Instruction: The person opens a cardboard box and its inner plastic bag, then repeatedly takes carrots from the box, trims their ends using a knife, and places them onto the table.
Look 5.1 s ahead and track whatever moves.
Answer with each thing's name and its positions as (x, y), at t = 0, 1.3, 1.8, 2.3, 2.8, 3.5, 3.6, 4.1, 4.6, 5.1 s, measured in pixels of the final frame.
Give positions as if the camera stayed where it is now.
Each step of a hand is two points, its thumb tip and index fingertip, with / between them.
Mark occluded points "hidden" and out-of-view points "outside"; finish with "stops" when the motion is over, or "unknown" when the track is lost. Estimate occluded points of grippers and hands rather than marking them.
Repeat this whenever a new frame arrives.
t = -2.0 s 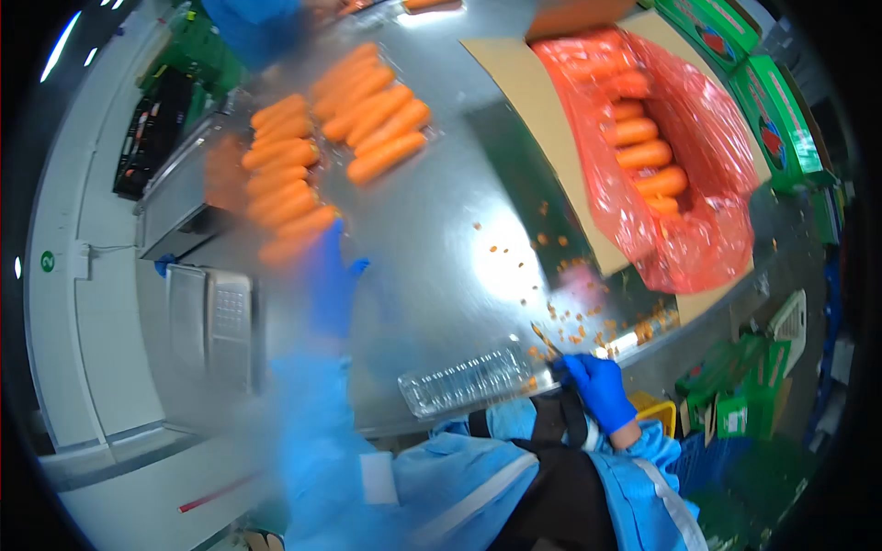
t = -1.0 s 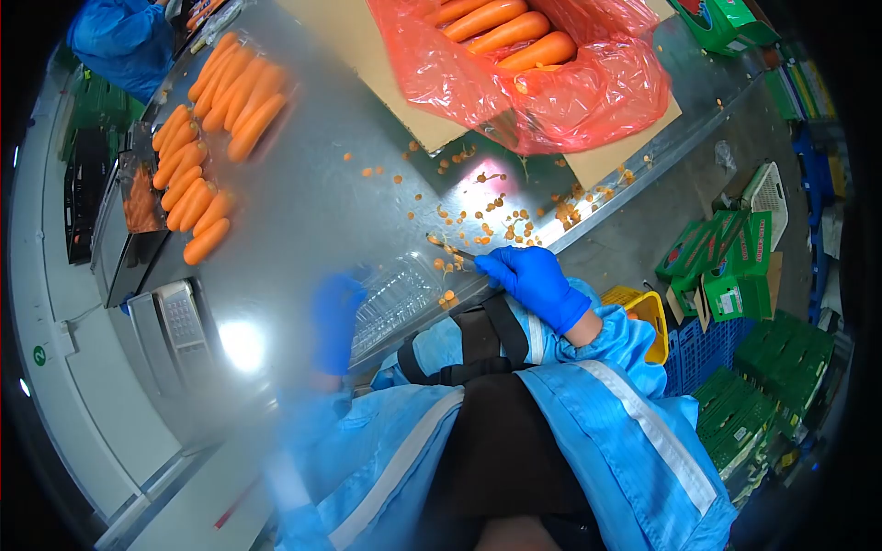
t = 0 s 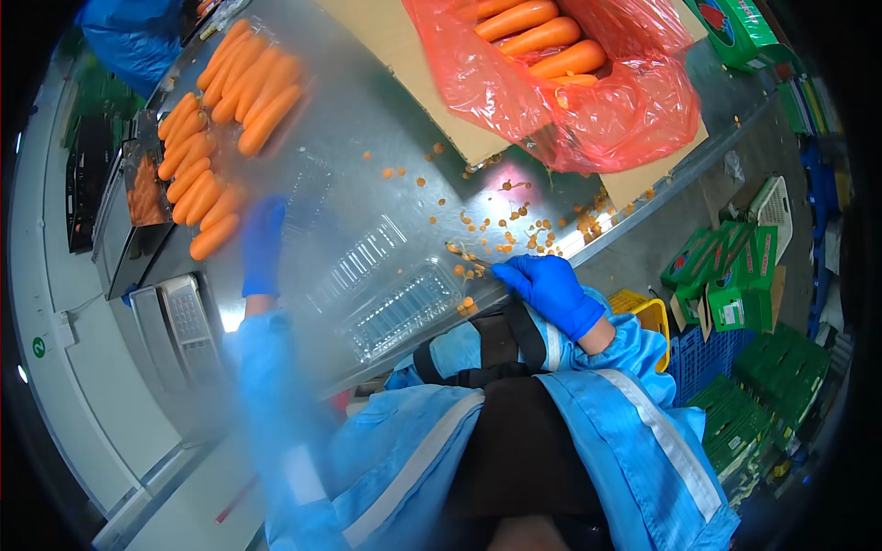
small knife: (477, 260) (553, 252) (619, 230) (623, 225) (621, 238) (676, 32) (583, 29) (617, 13) outside (546, 158)
orange carrot: (573, 81) (573, 81) (572, 85) (565, 85) (568, 70) (421, 136) (453, 186) (459, 288) (481, 199) (488, 192)
orange carrot: (568, 61) (568, 61) (568, 61) (568, 61) (568, 61) (568, 61) (568, 61) (538, 75) (655, 68) (529, 218)
left hand: (277, 209)/(274, 197) (500, 42)/(494, 5) (551, 96)/(538, 82) (558, 100)/(533, 83) (549, 79)/(532, 63) (396, 151)/(421, 132) (448, 197)/(444, 171) (443, 299)/(434, 257) (483, 194)/(447, 152) (566, 270)/(481, 170)
right hand: (499, 274)/(506, 279) (564, 270)/(564, 258) (617, 233)/(607, 221) (619, 226)/(611, 213) (626, 249)/(619, 236) (698, 61)/(688, 52) (613, 48)/(599, 36) (551, 74)/(538, 63) (669, 88)/(638, 34) (528, 243)/(522, 188)

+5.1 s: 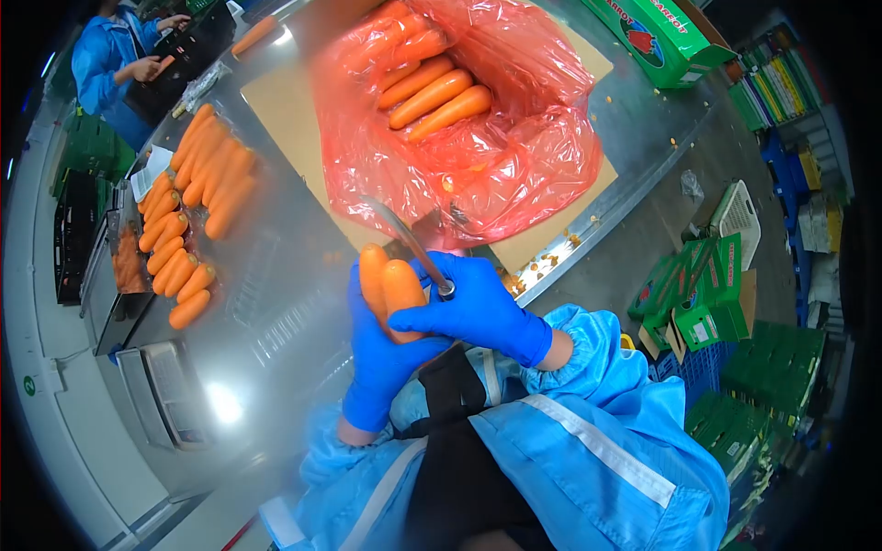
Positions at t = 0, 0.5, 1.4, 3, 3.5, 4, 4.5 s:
small knife: (413, 248) (435, 313) (445, 340) (441, 266) (264, 248) (246, 236) (287, 247)
clear plastic tray: (256, 275) (256, 275) (256, 275) (256, 275) (256, 275) (247, 278) (243, 291)
orange carrot: (375, 280) (380, 314) (419, 348) (314, 340) (199, 292) (223, 274) (222, 287)
orange carrot: (404, 299) (402, 336) (433, 376) (355, 284) (249, 292) (237, 268) (246, 283)
left hand: (448, 337)/(371, 261) (422, 348)/(387, 293) (449, 381)/(421, 325) (307, 325)/(326, 306) (222, 299)/(202, 282) (257, 289)/(228, 266) (261, 309)/(226, 280)
right hand: (396, 322)/(402, 273) (457, 322)/(458, 302) (474, 337)/(477, 329) (403, 328)/(404, 278) (275, 297)/(273, 267) (258, 265)/(246, 235) (289, 278)/(287, 264)

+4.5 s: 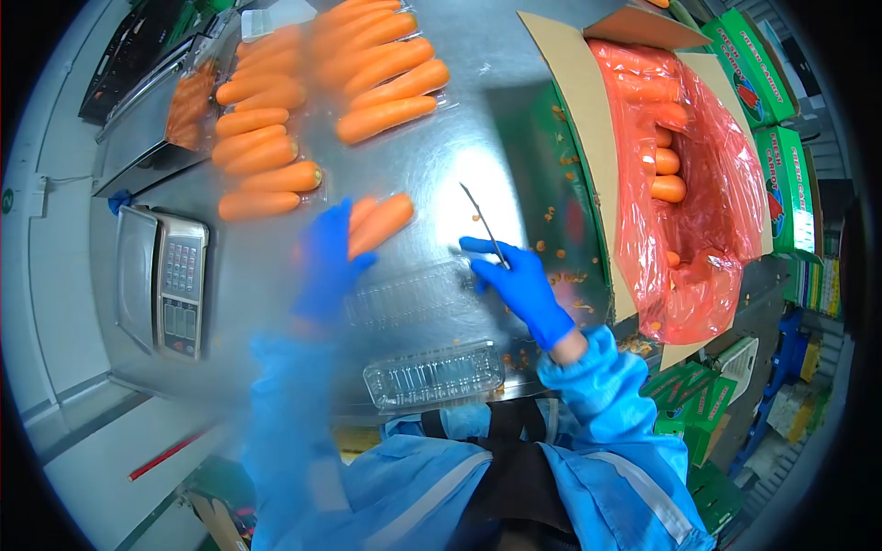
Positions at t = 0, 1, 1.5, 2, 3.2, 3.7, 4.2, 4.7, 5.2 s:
small knife: (485, 227) (562, 370) (738, 360) (739, 333) (716, 371) (708, 371) (735, 354) (735, 268) (600, 394)
clear plastic tray: (367, 231) (251, 247) stops
orange carrot: (353, 218) (239, 238) stops
orange carrot: (379, 225) (259, 255) stops
orange carrot: hidden (666, 261) (666, 261) hidden (633, 246) (708, 254) (768, 245) (619, 312) (197, 370)
left hand: (374, 260)/(346, 204) (392, 270)/(401, 247) (741, 265)/(745, 251) (658, 263)/(657, 250) (652, 249)/(646, 240) (697, 269)/(715, 252) (786, 237)/(769, 194) (596, 282)/(632, 243) (227, 359)/(203, 345)
right hand: (475, 267)/(468, 244) (554, 395)/(553, 371) (713, 365)/(710, 347) (724, 339)/(719, 326) (705, 381)/(706, 365) (697, 383)/(699, 367) (721, 367)/(723, 352) (727, 291)/(733, 264) (602, 414)/(594, 392)

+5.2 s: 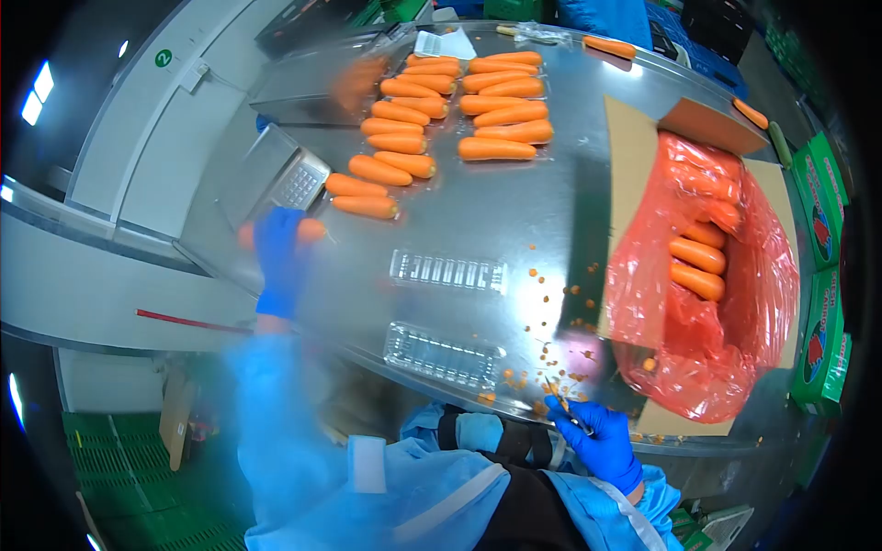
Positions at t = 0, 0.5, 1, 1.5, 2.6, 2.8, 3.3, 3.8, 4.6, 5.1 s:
small knife: (565, 406) (457, 370) (422, 360) (425, 358) (436, 344) (439, 342) (429, 338) (492, 395) (573, 419) (744, 291)
orange carrot: (281, 233) (241, 199) (247, 193) (252, 187) (280, 146) (272, 155) (407, 326) (488, 376) (455, 259) (471, 270)
left hand: (306, 240)/(300, 216) (252, 204)/(249, 188) (253, 203)/(246, 183) (257, 193)/(251, 172) (284, 161)/(290, 142) (279, 158)/(273, 140) (412, 329)/(424, 321) (476, 401)/(495, 389) (476, 270)/(470, 253) (467, 284)/(474, 260)
right hand: (559, 429)/(560, 402) (453, 385)/(455, 360) (421, 375)/(422, 350) (422, 370)/(426, 350) (435, 360)/(440, 338) (436, 353)/(443, 332) (447, 359)/(457, 347) (509, 417)/(522, 412) (559, 426)/(554, 425) (736, 317)/(739, 318)

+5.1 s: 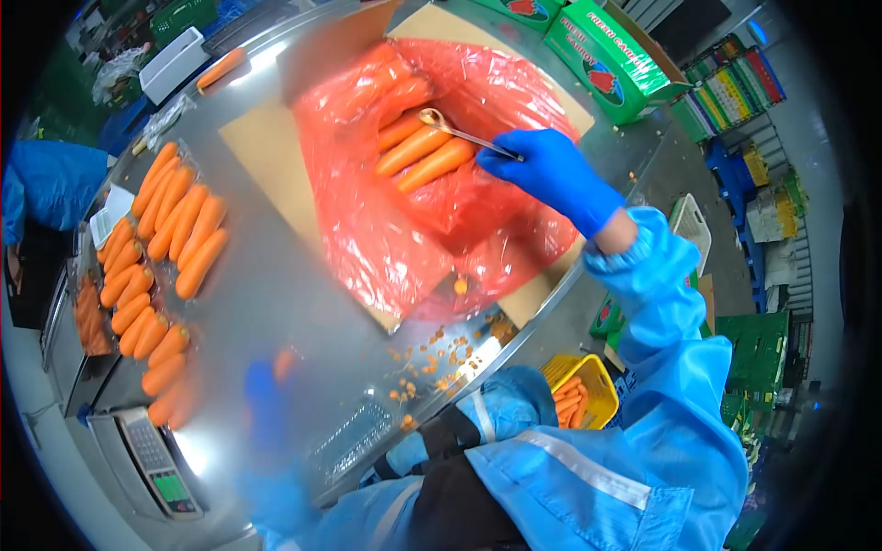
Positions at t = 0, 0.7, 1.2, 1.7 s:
small knife: (471, 138) (418, 172) hidden hidden
orange carrot: (281, 369) (269, 371) (256, 402) (271, 383)
orange carrot: (436, 165) (418, 179) (431, 172) (431, 172)
left hand: (290, 382)/(273, 363) (275, 375)/(253, 355) (316, 384)/(296, 354) (337, 406)/(322, 380)
right hand: (487, 166)/(492, 160) (434, 169)/(420, 159) (467, 134)/(462, 123) (432, 170)/(428, 162)

